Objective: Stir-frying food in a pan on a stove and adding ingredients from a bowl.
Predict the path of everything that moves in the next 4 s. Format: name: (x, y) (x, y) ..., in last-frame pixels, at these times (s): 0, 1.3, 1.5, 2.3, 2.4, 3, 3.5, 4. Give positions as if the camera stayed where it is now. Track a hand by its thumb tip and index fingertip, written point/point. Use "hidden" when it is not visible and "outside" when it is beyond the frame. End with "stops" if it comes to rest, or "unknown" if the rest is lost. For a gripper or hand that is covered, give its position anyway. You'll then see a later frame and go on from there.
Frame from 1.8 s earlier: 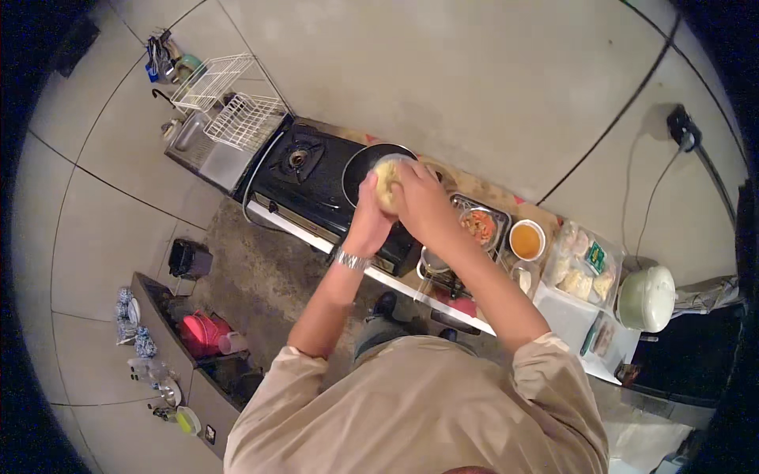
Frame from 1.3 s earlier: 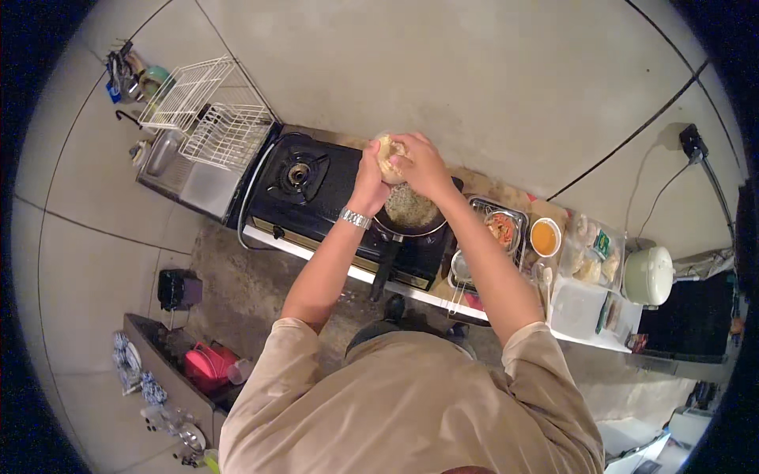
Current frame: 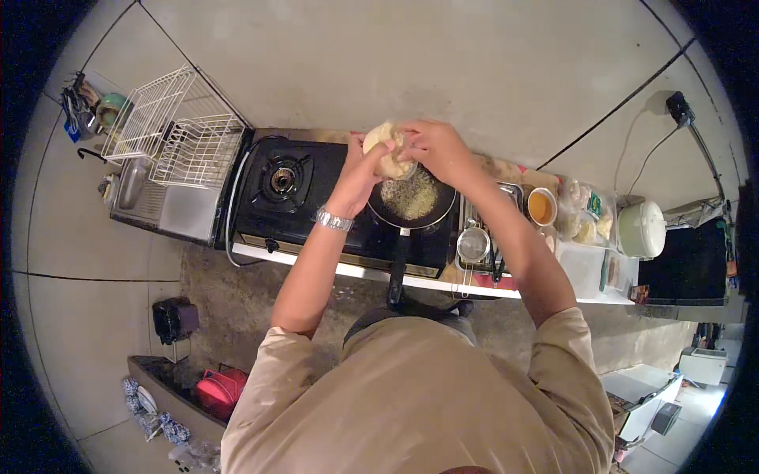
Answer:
round clear plastic tub of yellow food: (389, 150) (317, 208) (302, 270) (223, 341) (215, 338) (211, 329) (208, 332) (216, 317)
black and red frying pan: (410, 192) (410, 192) (412, 192) (271, 185) (270, 193) (252, 184) (256, 190) (260, 183)
left hand: (388, 140)/(385, 134) (282, 206)/(321, 191) (267, 274)/(303, 252) (203, 343)/(223, 328) (196, 340)/(215, 325) (192, 330)/(211, 317) (190, 332)/(209, 318) (194, 319)/(216, 303)
right hand: (403, 158)/(400, 135) (406, 263)/(405, 274) (390, 264)/(388, 278) (283, 261)/(295, 277) (280, 265)/(291, 280) (263, 256)/(273, 269) (260, 255)/(268, 266) (256, 235)/(261, 249)

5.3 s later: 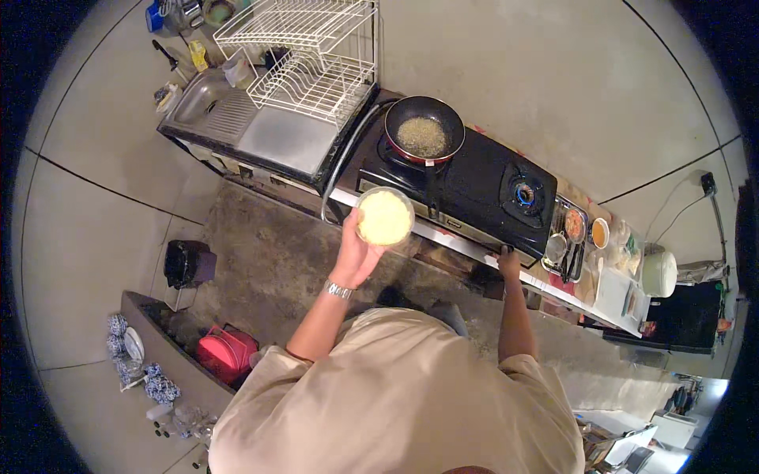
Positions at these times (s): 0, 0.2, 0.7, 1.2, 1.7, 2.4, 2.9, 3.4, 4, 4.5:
round clear plastic tub of yellow food: (384, 217) (393, 216) (392, 183) (411, 102) (427, 93) (432, 82) (440, 79) (432, 72) (428, 80) (425, 72)
left hand: (352, 207)/(382, 199) (357, 205)/(388, 197) (366, 177)/(382, 163) (402, 93)/(413, 93) (410, 71)/(423, 79) (443, 84)/(428, 71) (452, 81)/(441, 70) (443, 72)/(436, 62) (439, 78)/(434, 71) (434, 64)/(430, 65)
right hand: (500, 245)/(501, 258) (492, 243)/(493, 257) (403, 193)/(401, 171) (423, 116)/(424, 101) (435, 79)/(428, 68) (438, 85)/(430, 84) (447, 81)/(439, 81) (439, 70)/(433, 77) (432, 81)/(428, 82) (425, 79)/(425, 86)

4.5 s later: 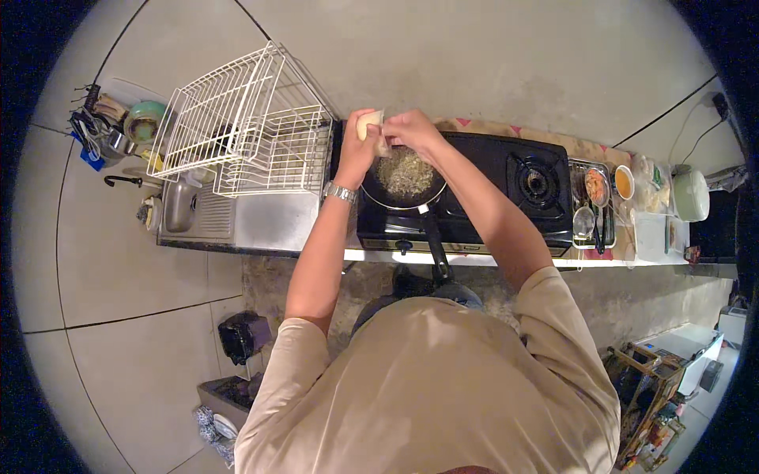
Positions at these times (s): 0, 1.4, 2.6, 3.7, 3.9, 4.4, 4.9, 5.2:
left hand: (376, 120)/(375, 113) (370, 121)/(376, 111) (369, 113)/(379, 107) (368, 111)/(373, 109) (363, 110)/(372, 108) (365, 115)/(374, 107) (333, 109)/(364, 103) (333, 106)/(373, 105)
right hand: (378, 129)/(382, 136) (396, 138)/(397, 134) (377, 137)/(379, 137) (387, 141)/(386, 136) (380, 134)/(383, 129) (378, 132)/(386, 129) (387, 124)/(384, 124) (378, 122)/(372, 112)

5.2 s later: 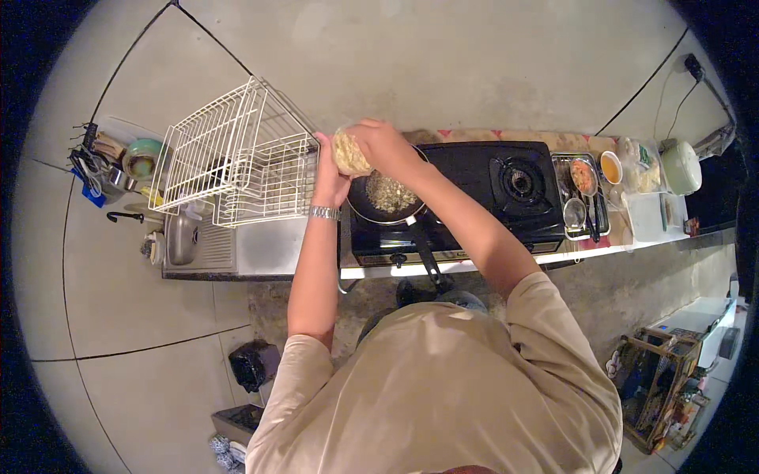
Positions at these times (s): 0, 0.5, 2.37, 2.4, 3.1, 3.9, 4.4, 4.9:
round clear plastic tub of yellow food: (351, 153) (351, 147) (318, 182) (319, 185) (391, 345) (601, 288) (657, 222) (677, 234)
left hand: (315, 134)/(353, 129) (346, 138)/(348, 128) (290, 178)/(315, 166) (290, 186)/(317, 172) (364, 356)/(374, 331) (590, 287)/(591, 281) (654, 216)/(649, 215) (673, 226)/(670, 224)
right hand: (357, 144)/(351, 136) (362, 156)/(366, 147) (387, 162)/(374, 156) (393, 169)/(383, 167) (376, 189)/(366, 178) (640, 281)/(637, 281) (678, 245)/(676, 248) (687, 231)/(686, 233)

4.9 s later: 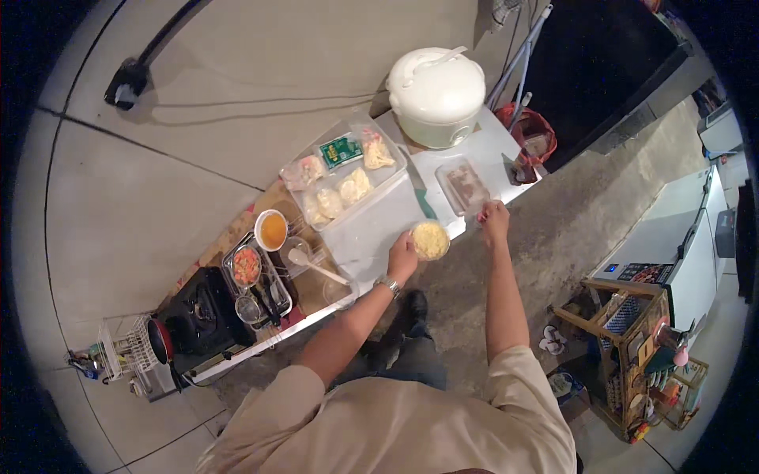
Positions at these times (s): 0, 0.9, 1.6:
round clear plastic tub of yellow food: (429, 241) (460, 180) (473, 175)
clear rectangular plastic lid: (464, 186) (510, 209) (527, 245)
left hand: (411, 237)/(413, 232) (405, 242)/(377, 210) (480, 191)/(471, 154)
right hand: (488, 202)/(487, 206) (522, 230)/(522, 231) (533, 271)/(532, 270)

